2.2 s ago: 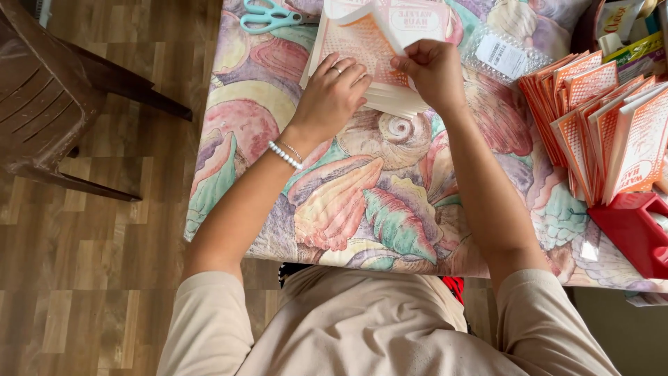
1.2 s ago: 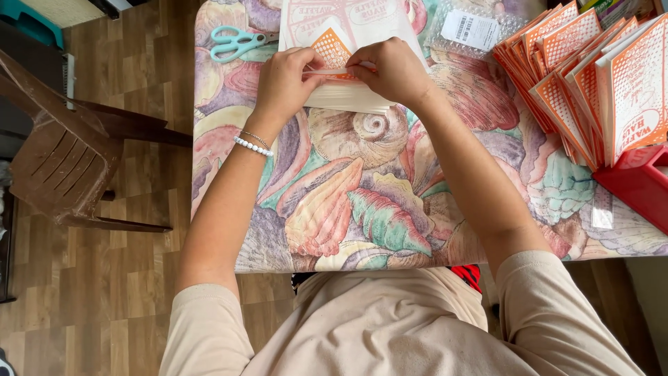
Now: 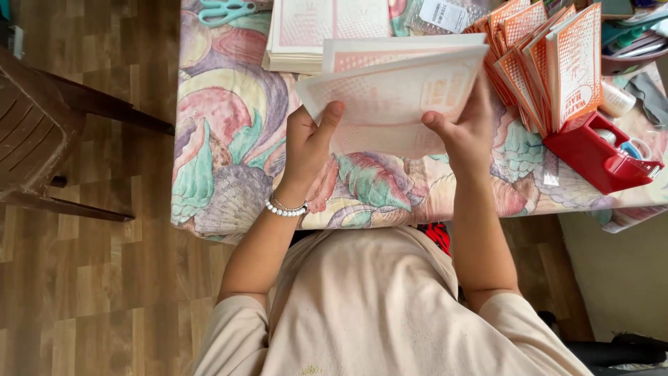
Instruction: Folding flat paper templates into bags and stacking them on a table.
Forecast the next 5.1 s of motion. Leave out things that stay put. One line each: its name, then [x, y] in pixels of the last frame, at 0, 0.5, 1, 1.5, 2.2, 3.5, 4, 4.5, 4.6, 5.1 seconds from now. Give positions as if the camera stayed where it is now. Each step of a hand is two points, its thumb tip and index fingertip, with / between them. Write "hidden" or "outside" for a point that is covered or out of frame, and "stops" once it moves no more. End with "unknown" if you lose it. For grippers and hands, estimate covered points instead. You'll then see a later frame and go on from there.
bunch of orange-printed paper templates: [391, 96] [385, 116] [383, 113] [393, 116] [401, 115] [435, 63] [465, 67] [417, 77] [397, 81] [372, 104]
single paper template sheet: hidden hidden hidden hidden hidden [338, 43] [346, 27] [330, 46] stops
left hand: [337, 108]/[344, 111] [334, 115]/[336, 118] [336, 109]/[336, 119] [341, 117]/[344, 121] [331, 122]/[339, 133] outside/[284, 20] [296, 45]/outside [351, 65]/[350, 70] [330, 75]/[330, 82] [314, 102]/[312, 84]
right hand: [413, 111]/[468, 48] [408, 127]/[419, 120] [406, 123]/[415, 123] [417, 128]/[428, 120] [434, 108]/[442, 125] [493, 67]/[501, 92] [518, 76]/[526, 67] [450, 82]/[463, 75] [435, 93]/[453, 85] [422, 94]/[427, 90]

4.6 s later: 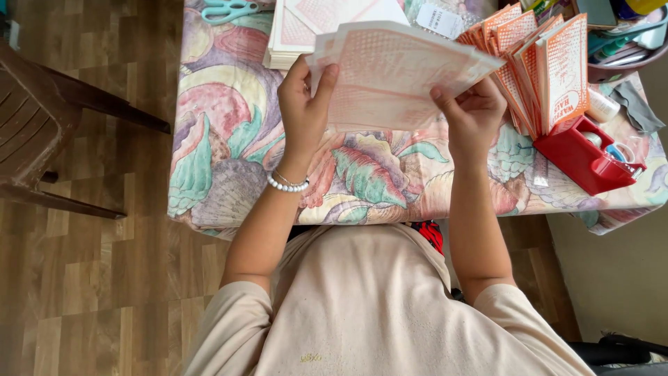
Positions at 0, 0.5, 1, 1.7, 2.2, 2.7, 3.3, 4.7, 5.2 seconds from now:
bunch of orange-printed paper templates: [397, 75] [373, 97] [391, 89] [396, 82] [391, 87] [393, 84] [392, 83] [376, 104] [375, 104]
left hand: [333, 66]/[333, 74] [317, 92]/[315, 75] [329, 94]/[330, 78] [346, 88]/[346, 77] [341, 90]/[342, 84] [345, 90]/[347, 82] [345, 89]/[346, 88] [315, 105]/[320, 114] [316, 107]/[319, 119]
right hand: [433, 89]/[450, 82] [421, 88]/[426, 85] [425, 101]/[443, 92] [420, 96]/[440, 71] [418, 100]/[431, 85] [419, 100]/[423, 98] [419, 100]/[438, 84] [406, 107]/[416, 101] [395, 105]/[470, 57]

